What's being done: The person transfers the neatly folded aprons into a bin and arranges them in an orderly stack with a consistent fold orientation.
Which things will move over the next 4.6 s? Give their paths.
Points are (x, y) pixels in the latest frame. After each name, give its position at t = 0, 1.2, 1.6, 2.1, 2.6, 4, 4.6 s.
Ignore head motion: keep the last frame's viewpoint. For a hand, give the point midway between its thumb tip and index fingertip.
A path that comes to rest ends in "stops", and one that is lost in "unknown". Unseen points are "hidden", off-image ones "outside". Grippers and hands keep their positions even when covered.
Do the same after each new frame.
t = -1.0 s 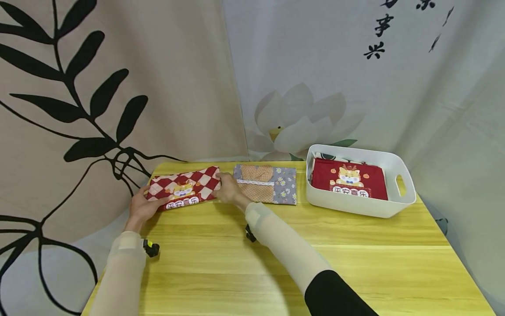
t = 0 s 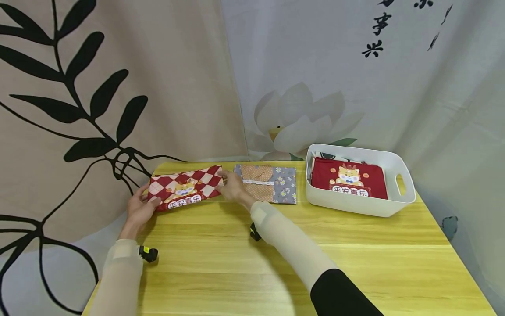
red and cream checkered folded apron: (185, 188) (204, 173) (216, 168) (233, 163) (250, 159) (282, 160) (291, 160)
left hand: (149, 191) (163, 173) (176, 168) (193, 162) (209, 157) (241, 155) (250, 155)
right hand: (212, 180) (235, 167) (248, 163) (267, 159) (284, 158) (318, 162) (328, 163)

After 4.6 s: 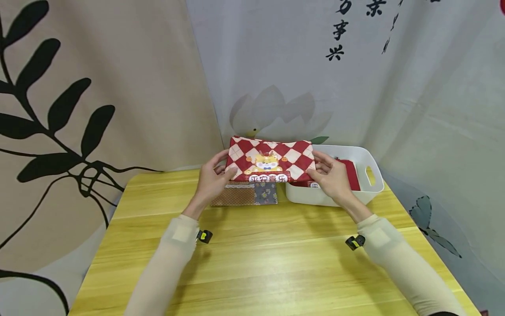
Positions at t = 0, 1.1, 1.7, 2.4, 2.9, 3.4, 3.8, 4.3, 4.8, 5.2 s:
red and cream checkered folded apron: (270, 161) (289, 159) (299, 156) (316, 156) (325, 158) (331, 161) (332, 163) (332, 165) (328, 172) (328, 172)
left hand: (229, 159) (247, 156) (256, 154) (272, 152) (282, 154) (289, 156) (289, 159) (291, 161) (288, 161) (286, 159)
right hand: (305, 161) (323, 160) (333, 158) (351, 157) (360, 159) (365, 161) (365, 162) (364, 164) (359, 161) (353, 159)

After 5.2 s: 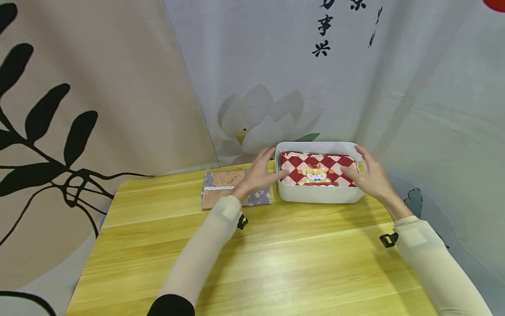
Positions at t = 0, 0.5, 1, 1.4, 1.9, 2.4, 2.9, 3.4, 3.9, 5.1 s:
left hand: (277, 159) (266, 160) (251, 162) (242, 164) (234, 166) (223, 168) unknown
right hand: (343, 155) (333, 157) (316, 157) (307, 157) (294, 157) (279, 156) (261, 158) (243, 165) (236, 177) (242, 179)

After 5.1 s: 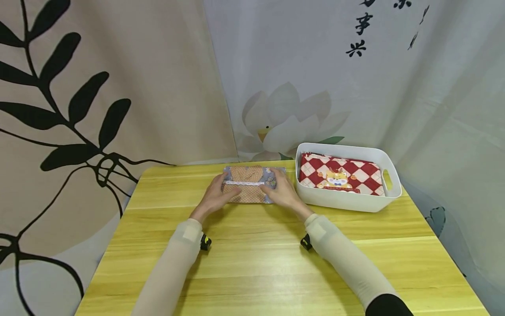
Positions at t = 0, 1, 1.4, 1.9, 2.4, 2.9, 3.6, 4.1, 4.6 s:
purple floral and peach folded apron: (254, 185) (246, 192) (246, 195) (245, 195) (244, 195) (243, 199) (237, 197) (234, 190) (232, 182)
left hand: (229, 179) (217, 187) (215, 190) (214, 191) (212, 192) (211, 194) (207, 194) (202, 188) (199, 182)

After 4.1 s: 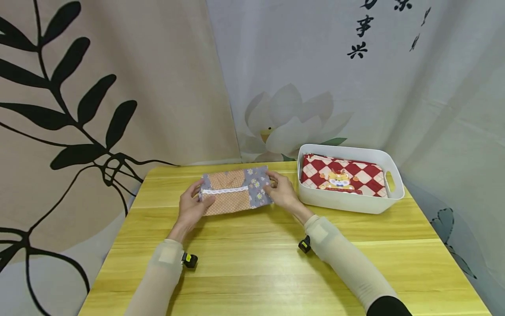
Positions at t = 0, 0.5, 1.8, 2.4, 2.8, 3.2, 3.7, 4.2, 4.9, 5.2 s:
purple floral and peach folded apron: (236, 190) (234, 183) (251, 172) (269, 168) (280, 166) (293, 166) (305, 164) (318, 165) (332, 166) (337, 166)
left hand: (205, 188) (202, 182) (217, 169) (233, 164) (245, 161) (257, 159) (268, 156) (279, 156) (294, 156) (298, 156)
right hand: (260, 179) (260, 172) (280, 163) (299, 161) (312, 161) (324, 161) (338, 161) (349, 161) (364, 163) (369, 163)

